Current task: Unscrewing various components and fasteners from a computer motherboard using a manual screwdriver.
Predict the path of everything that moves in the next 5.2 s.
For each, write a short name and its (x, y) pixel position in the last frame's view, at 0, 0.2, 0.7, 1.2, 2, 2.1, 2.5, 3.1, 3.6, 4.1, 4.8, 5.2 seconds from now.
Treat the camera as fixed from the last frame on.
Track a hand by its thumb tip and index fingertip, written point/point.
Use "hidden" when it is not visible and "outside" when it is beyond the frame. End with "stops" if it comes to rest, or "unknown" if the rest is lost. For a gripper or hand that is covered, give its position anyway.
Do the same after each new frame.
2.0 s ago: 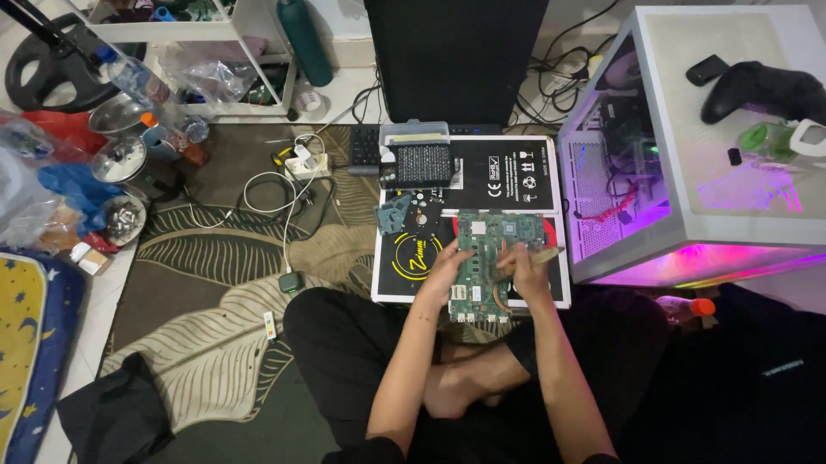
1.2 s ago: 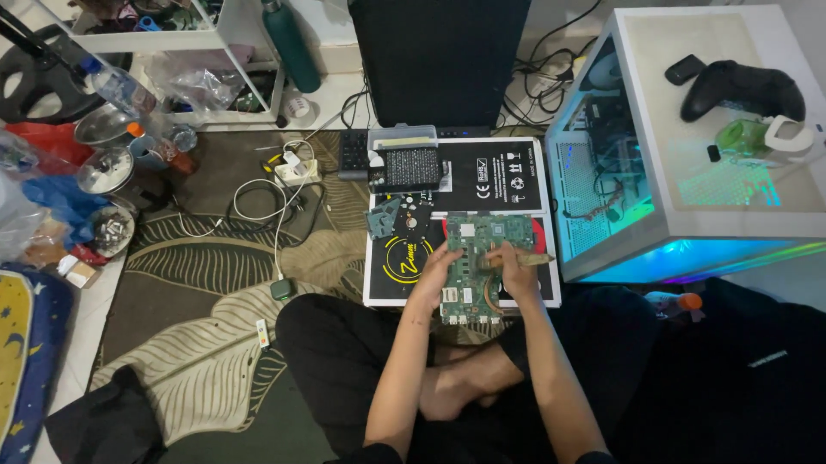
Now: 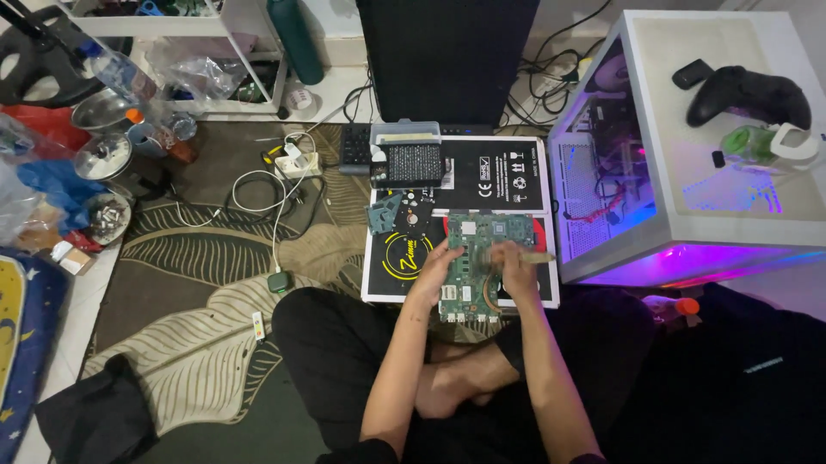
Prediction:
left hand: (459, 249)/(460, 233) (461, 249)/(461, 232) (460, 251)/(462, 235) (469, 265)/(466, 241) stops

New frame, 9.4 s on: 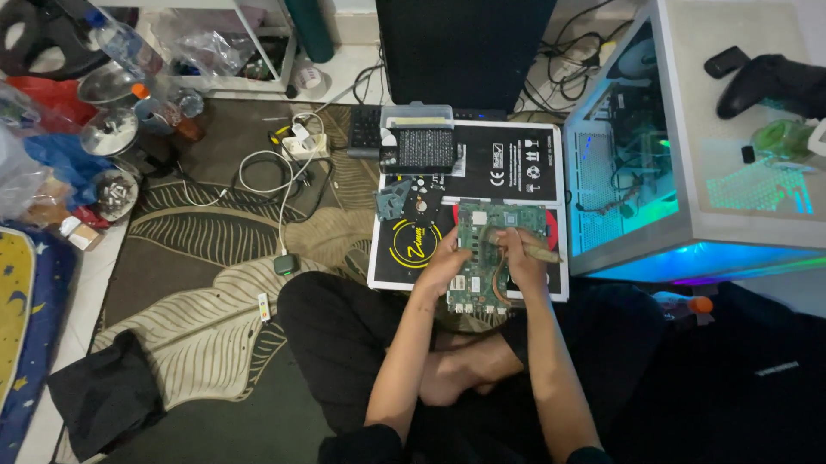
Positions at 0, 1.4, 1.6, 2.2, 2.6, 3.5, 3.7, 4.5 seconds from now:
green laptop motherboard: (488, 253) (488, 253) (488, 254) (489, 258) (488, 257) (491, 260) (490, 257) (506, 242)
wooden-handled cleaning brush: (524, 246) (499, 242) (501, 248) (507, 228) (511, 221) (505, 242) (537, 243) (547, 322)
left hand: (469, 260)/(472, 225) (470, 238)/(477, 230) (470, 240)/(476, 232) (470, 252)/(477, 228) (473, 254)/(474, 225) (473, 244)/(475, 233) (476, 243)/(477, 234) (496, 247)/(495, 208)
right hand: (510, 227)/(496, 234) (477, 237)/(477, 256) (478, 244)/(479, 264) (486, 214)/(478, 231) (493, 206)/(482, 210) (484, 233)/(484, 228) (523, 228)/(519, 223) (520, 304)/(533, 303)

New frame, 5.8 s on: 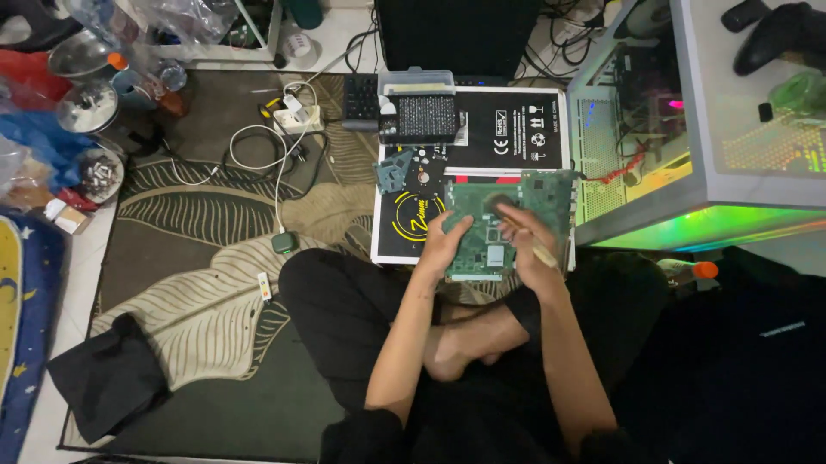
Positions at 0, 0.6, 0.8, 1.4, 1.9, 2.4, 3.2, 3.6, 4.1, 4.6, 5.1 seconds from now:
wooden-handled cleaning brush: (527, 235) (502, 221) (494, 226) (489, 233) (499, 227) (507, 228) (489, 231) (502, 216) (481, 222) (505, 212) (512, 212)
left hand: (475, 218)/(471, 222) (469, 223)/(467, 222) (470, 223)/(469, 220) (475, 235)/(471, 221) (482, 222)/(473, 215) (479, 224)/(470, 219) (479, 226)/(470, 216) (481, 223)/(471, 215) (475, 220)/(466, 217) (484, 221)/(473, 218) (483, 221)/(474, 216)
right hand: (523, 225)/(502, 205) (487, 209)/(473, 205) (472, 211)/(462, 207) (466, 221)/(458, 217) (482, 210)/(471, 202) (490, 213)/(476, 208) (472, 221)/(461, 213) (488, 199)/(473, 193) (461, 211)/(451, 201) (491, 191)/(481, 182) (501, 193)/(486, 189)

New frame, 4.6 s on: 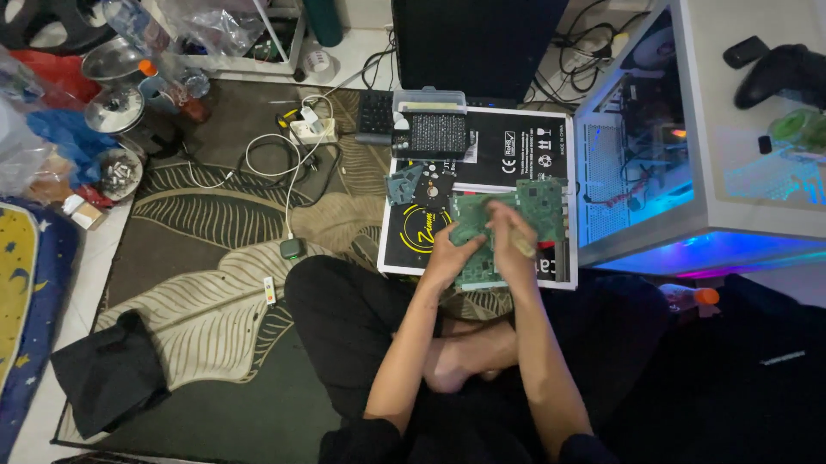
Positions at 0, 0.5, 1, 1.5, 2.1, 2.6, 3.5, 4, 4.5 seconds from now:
wooden-handled cleaning brush: (511, 231) (518, 231) (498, 244) (508, 237) (509, 240) (522, 235) (516, 239) (522, 237) (513, 238)
right hand: (498, 210)/(489, 201) (508, 213)/(493, 209) (480, 231)/(471, 224) (500, 223)/(488, 213) (495, 222)/(484, 215) (512, 219)/(499, 210) (506, 220)/(493, 212) (510, 211)/(497, 205) (497, 222)/(485, 214)

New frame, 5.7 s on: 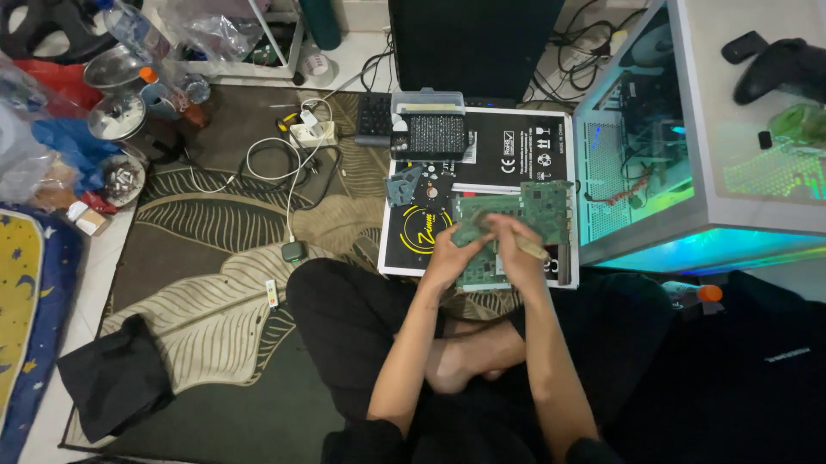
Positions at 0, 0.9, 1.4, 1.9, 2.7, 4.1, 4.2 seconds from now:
wooden-handled cleaning brush: (515, 238) (532, 240) (527, 260) (528, 265) (546, 261) (539, 254) (542, 253)
right hand: (503, 221)/(488, 215) (523, 226)/(509, 216) (509, 243)/(496, 238) (511, 247)/(500, 238) (538, 240)/(525, 235) (532, 235)/(513, 241) (536, 234)/(516, 237)

